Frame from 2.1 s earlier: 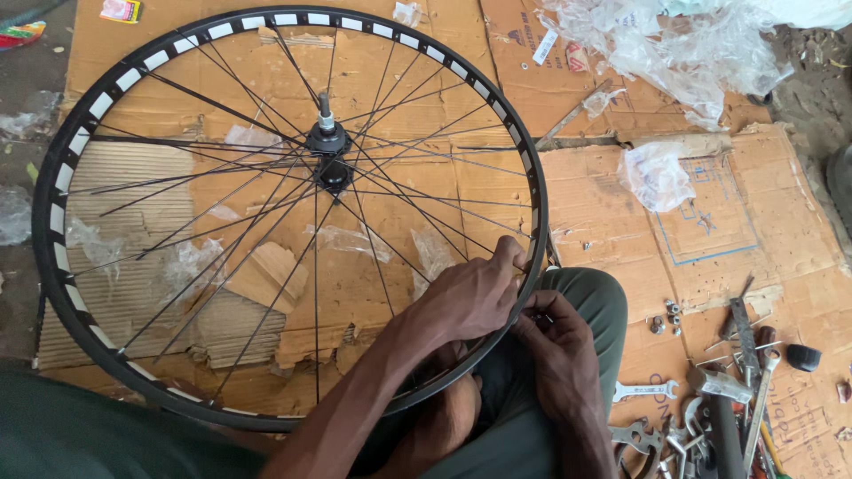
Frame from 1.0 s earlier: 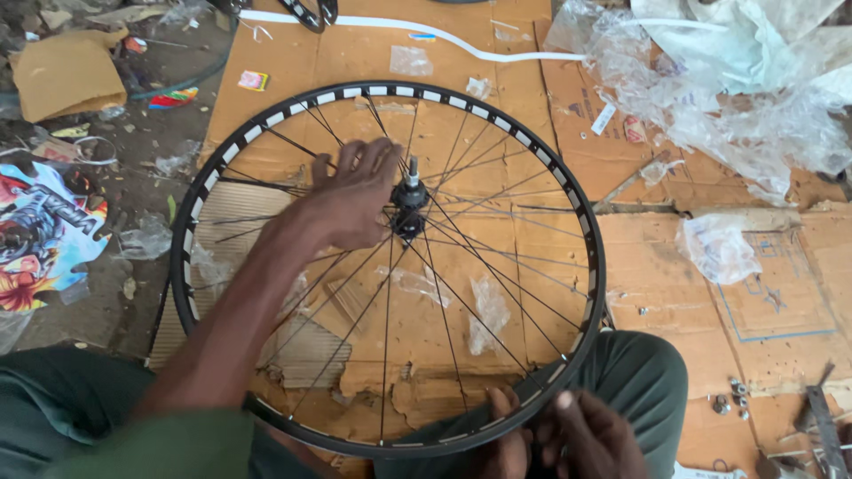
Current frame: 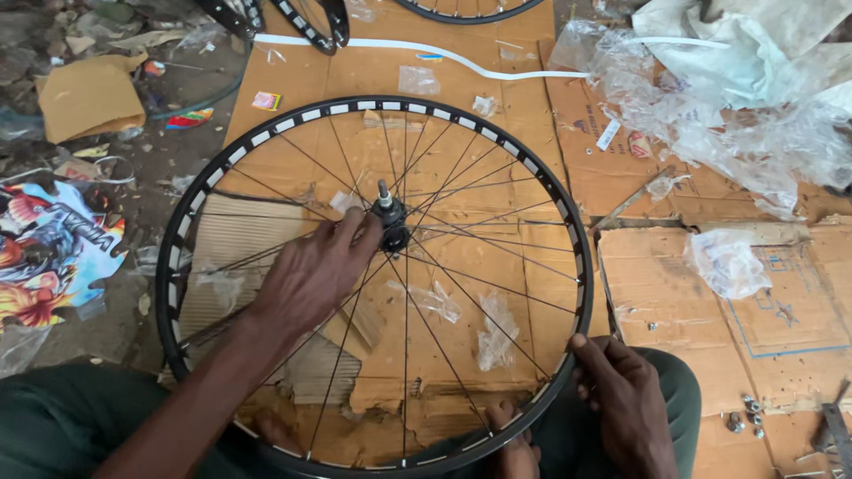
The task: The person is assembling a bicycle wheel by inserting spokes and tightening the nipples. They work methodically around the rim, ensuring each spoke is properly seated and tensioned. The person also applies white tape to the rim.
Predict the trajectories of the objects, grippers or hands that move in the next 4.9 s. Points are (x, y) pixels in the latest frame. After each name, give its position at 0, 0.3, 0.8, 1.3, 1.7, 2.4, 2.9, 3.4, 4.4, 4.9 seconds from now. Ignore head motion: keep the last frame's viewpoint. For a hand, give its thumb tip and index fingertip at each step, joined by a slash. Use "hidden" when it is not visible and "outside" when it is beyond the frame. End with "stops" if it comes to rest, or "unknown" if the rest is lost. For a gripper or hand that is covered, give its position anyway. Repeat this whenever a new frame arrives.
black spoked bicycle wheel: (377, 273) (378, 268) (376, 272) (373, 276) (371, 276) (363, 281) stops
left hand: (338, 254)/(363, 221) (350, 246)/(362, 223) (363, 230)/(348, 221) (407, 248)/(407, 252) (400, 244)/(407, 244) (513, 292)/(448, 267) (563, 335)/(568, 327) (556, 334)/(558, 323) (566, 341)/(561, 299) (572, 339)/(564, 302)
right hand: (580, 339)/(574, 365) (598, 346)/(589, 339) (598, 350)/(595, 341) (603, 353)/(602, 340) (591, 354)/(589, 356) (602, 352)/(597, 350) (587, 360)/(591, 349) (583, 365)/(590, 357) (589, 360)/(589, 348) (609, 346)/(604, 348)

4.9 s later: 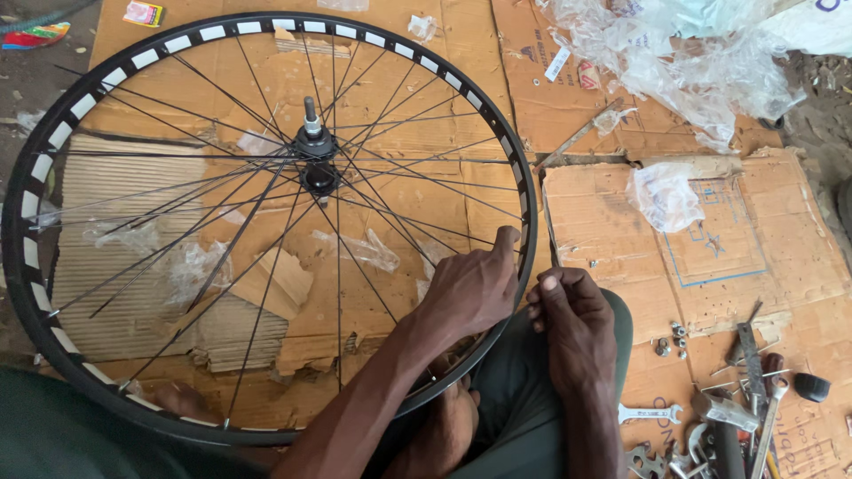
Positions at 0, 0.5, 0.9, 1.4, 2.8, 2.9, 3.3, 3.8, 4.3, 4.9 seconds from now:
black spoked bicycle wheel: (276, 222) (274, 219) (276, 217) (283, 216) (284, 219) (286, 218) (287, 222) (292, 219) (294, 222) (303, 215)
left hand: (512, 276)/(504, 237) (478, 369)/(464, 314) (520, 282)/(499, 281) (501, 281)/(500, 267) (494, 281)/(483, 275) (496, 281)/(479, 285) (506, 294)/(489, 296) (511, 284)/(485, 288) (374, 217)/(349, 153) (259, 153)/(261, 133)
right hand: (548, 280)/(543, 282) (554, 280)/(547, 273) (534, 299)/(531, 289) (521, 316)/(529, 311) (516, 314)/(517, 302) (516, 315)/(517, 301) (514, 315)/(516, 300) (514, 315)/(515, 300) (525, 313)/(518, 316) (527, 281)/(531, 303)

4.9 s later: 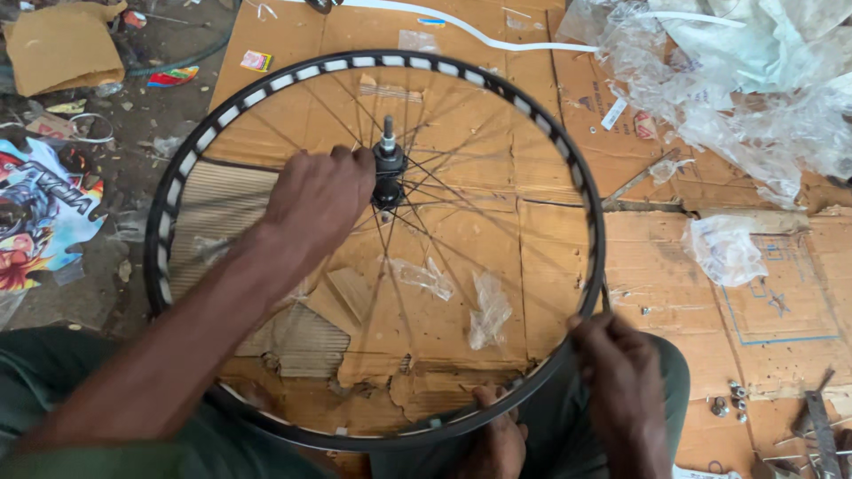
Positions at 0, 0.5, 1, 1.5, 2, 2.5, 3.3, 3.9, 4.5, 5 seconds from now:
black spoked bicycle wheel: (377, 242) (365, 255) (357, 254) (354, 255) (354, 256) (356, 255) (350, 248) (352, 250) (367, 243) (361, 244)
left hand: (345, 186)/(348, 169) (351, 236)/(356, 210) (393, 222)/(401, 235) (436, 245)/(430, 239) (386, 237)/(398, 239) (412, 238)/(441, 238) (503, 293)/(513, 278) (550, 320)/(545, 306) (556, 324)/(546, 302) (561, 321)/(563, 285)
right hand: (576, 324)/(579, 346) (585, 314)/(576, 326) (589, 331)/(586, 319) (582, 328)/(575, 331) (592, 326)/(584, 331) (594, 329)/(589, 323) (570, 347)/(576, 338) (568, 348)/(578, 341) (570, 344)/(572, 330) (569, 343)/(571, 329)

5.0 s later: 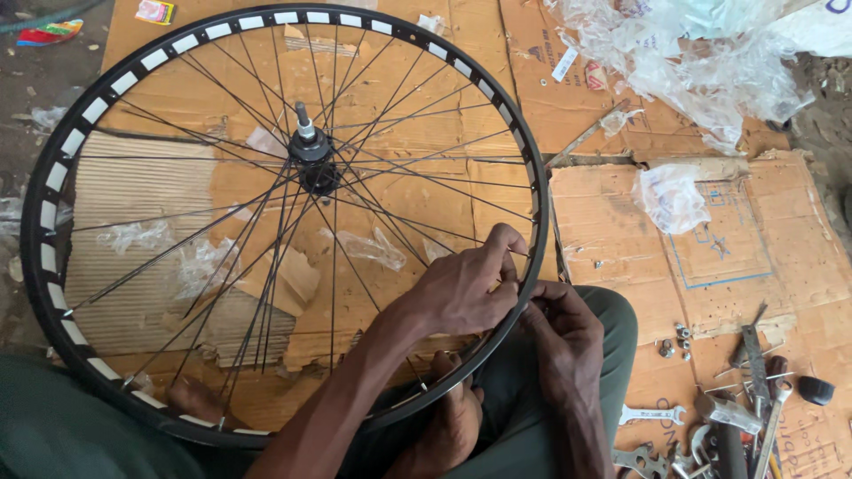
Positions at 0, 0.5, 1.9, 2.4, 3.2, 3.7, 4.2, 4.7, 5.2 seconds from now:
left hand: (512, 284)/(514, 246) (518, 273)/(512, 243) (464, 380)/(441, 336) (504, 285)/(502, 283) (493, 281)/(482, 281) (498, 293)/(494, 290) (495, 296)/(493, 294) (505, 293)/(493, 290) (506, 289)/(497, 288)
right hand: (524, 305)/(525, 290) (556, 299)/(559, 280) (549, 285)/(544, 284) (534, 302)/(533, 290) (514, 311)/(519, 304) (518, 317)/(520, 305) (518, 318)/(520, 306) (520, 314)/(524, 297) (518, 311)/(523, 296)

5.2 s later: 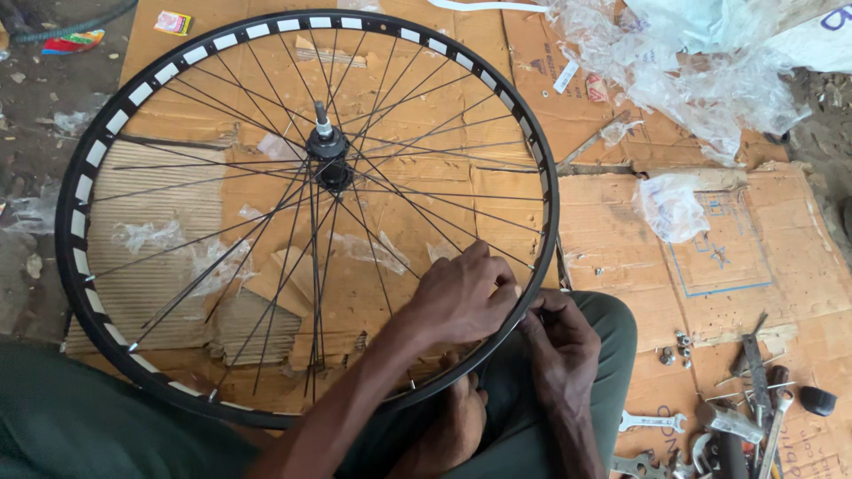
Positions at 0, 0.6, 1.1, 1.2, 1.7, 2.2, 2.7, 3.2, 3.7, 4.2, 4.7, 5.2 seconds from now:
black spoked bicycle wheel: (310, 213) (311, 212) (309, 215) (310, 213) (311, 211) (317, 211) (314, 211) (322, 210) (299, 219) (301, 226) stops
left hand: (512, 292)/(503, 292) (511, 293)/(503, 290) (516, 288)/(498, 294) (516, 292)/(503, 291) (513, 296)/(504, 292) (522, 276)/(493, 287) (336, 182)/(289, 120) (312, 186)/(302, 160) (258, 220)/(259, 158) (294, 209)/(280, 188) (313, 228)/(306, 222) (412, 212)/(412, 239)
right hand: (523, 315)/(528, 300) (521, 313)/(528, 302) (522, 315)/(527, 302) (524, 316)/(529, 303) (526, 313)/(530, 298) (527, 312)/(530, 299) (530, 309)/(529, 301) (517, 311)/(528, 300) (538, 235)/(537, 229) (566, 272)/(566, 261) (568, 272)/(563, 270) (555, 277)/(549, 268)

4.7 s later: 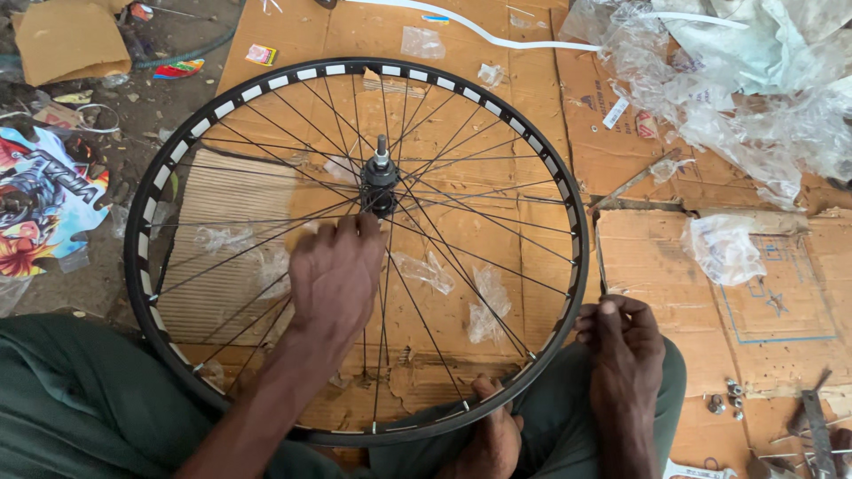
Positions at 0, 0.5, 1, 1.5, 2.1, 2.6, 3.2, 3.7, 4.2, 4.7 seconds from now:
black spoked bicycle wheel: (359, 243) (354, 243) (357, 236) (354, 237) (358, 237) (363, 234) (363, 233) (363, 231) (363, 218) (359, 219)
left hand: (368, 244)/(362, 238) (459, 236)/(456, 261) (496, 255)/(486, 239) (552, 306)/(547, 286) (552, 313)/(541, 296) (558, 306)/(558, 283) (560, 316)/(565, 277) (560, 307)/(564, 278) (571, 264)/(561, 242) (534, 298)/(523, 289)
right hand: (607, 306)/(602, 303) (593, 309)/(587, 300) (582, 329)/(585, 321) (570, 343)/(577, 337) (571, 336)/(572, 323) (572, 334)/(574, 321) (580, 325)/(580, 316) (604, 321)/(600, 306) (587, 322)/(584, 319) (573, 336)/(574, 326)

